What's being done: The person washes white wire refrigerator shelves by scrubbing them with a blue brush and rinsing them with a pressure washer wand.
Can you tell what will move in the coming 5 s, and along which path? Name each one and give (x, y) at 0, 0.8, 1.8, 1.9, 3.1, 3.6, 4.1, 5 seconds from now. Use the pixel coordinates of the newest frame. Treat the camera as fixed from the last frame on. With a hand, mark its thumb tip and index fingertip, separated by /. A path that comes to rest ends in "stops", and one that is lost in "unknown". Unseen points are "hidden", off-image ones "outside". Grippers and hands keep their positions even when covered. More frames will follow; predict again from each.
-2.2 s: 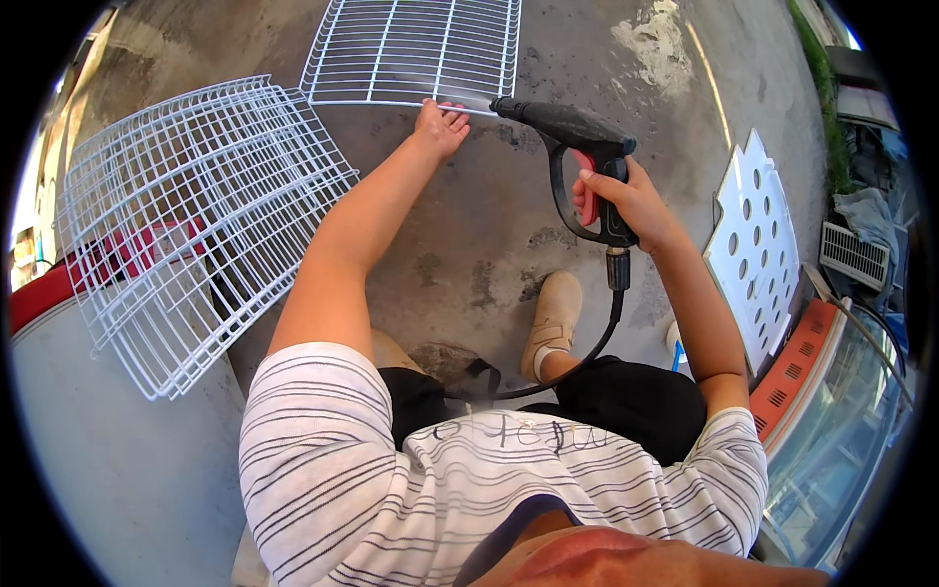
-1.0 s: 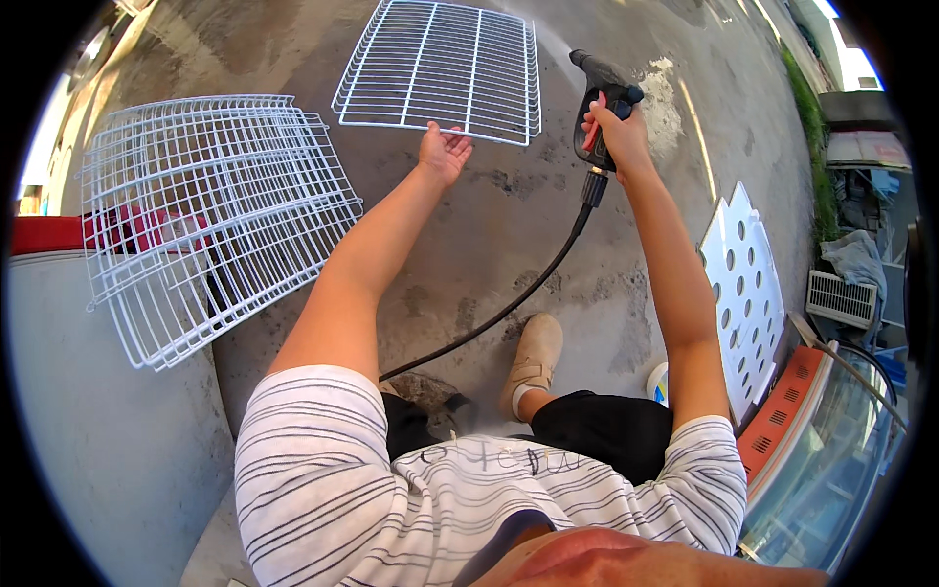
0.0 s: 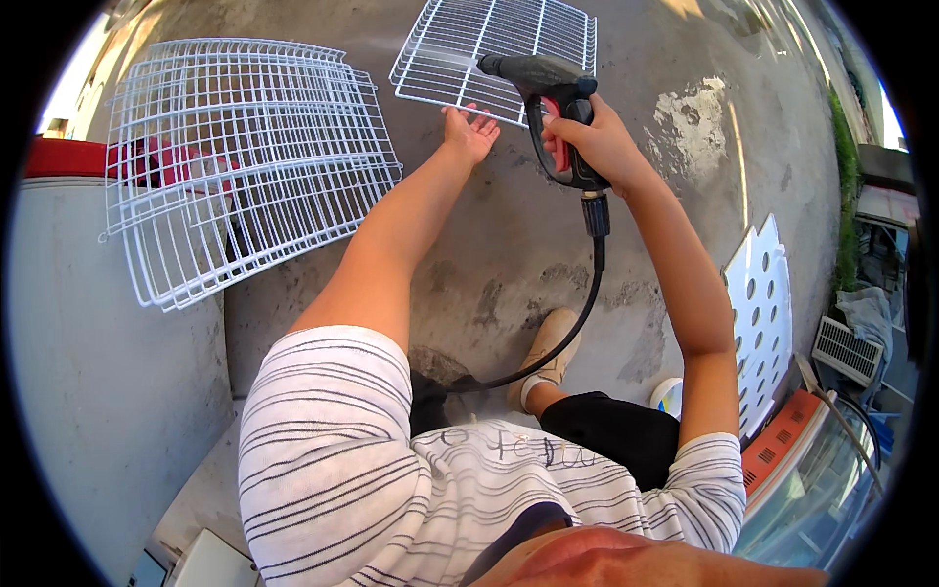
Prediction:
black pressure washer gun: (560, 91) (669, 143) (604, 150) (598, 147) (571, 126) (551, 82) (585, 7) (636, 9)
single white wire shelf: (491, 41) (382, 76) (279, 139) (274, 148) hidden hidden hidden hidden
stack of white wire shelves: (246, 161) (246, 161) (246, 161) (246, 161) (321, 67) (297, 84) (304, 68) (351, 49)
left hand: (447, 104)/(476, 105) outside (180, 137)/(152, 114) (181, 139)/(149, 108) (234, 69)/(228, 69) (194, 96)/(197, 95) (195, 93)/(194, 89) (243, 34)/(241, 23)
right hand: (549, 126)/(557, 119) (656, 160)/(658, 150) (589, 177)/(596, 159) (587, 176)/(594, 158) (570, 184)/(567, 162) (554, 149)/(543, 122) (586, 49)/(573, 49) (636, 54)/(613, 51)

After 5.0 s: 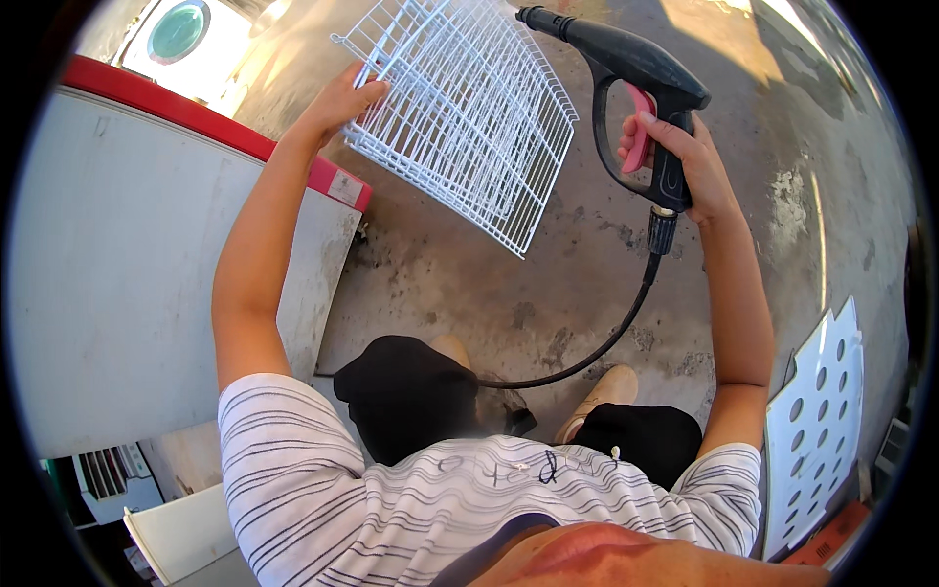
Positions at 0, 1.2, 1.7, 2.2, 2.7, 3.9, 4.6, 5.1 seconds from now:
black pressure washer gun: (646, 76) (596, 186) (646, 194) (645, 204) (660, 181) (689, 137) (654, 205) (687, 208)
stack of white wire shelves: (464, 112) (464, 144) (461, 143) (458, 143) (452, 129) (457, 119) (460, 130) (468, 116)
left hand: (384, 87)/(382, 77) (400, 93)/(381, 61) (388, 76)/(357, 80) (384, 63)/(338, 74) (381, 73)/(339, 85) (372, 53)/(364, 74) (414, 50)/(393, 55) (425, 79)/(399, 53)
right hand: (647, 114)/(637, 115) (599, 235)/(599, 221) (645, 222)/(644, 217) (645, 228)/(640, 226) (658, 201)/(652, 206) (681, 180)/(665, 179) (645, 245)/(645, 215) (679, 241)/(688, 200)

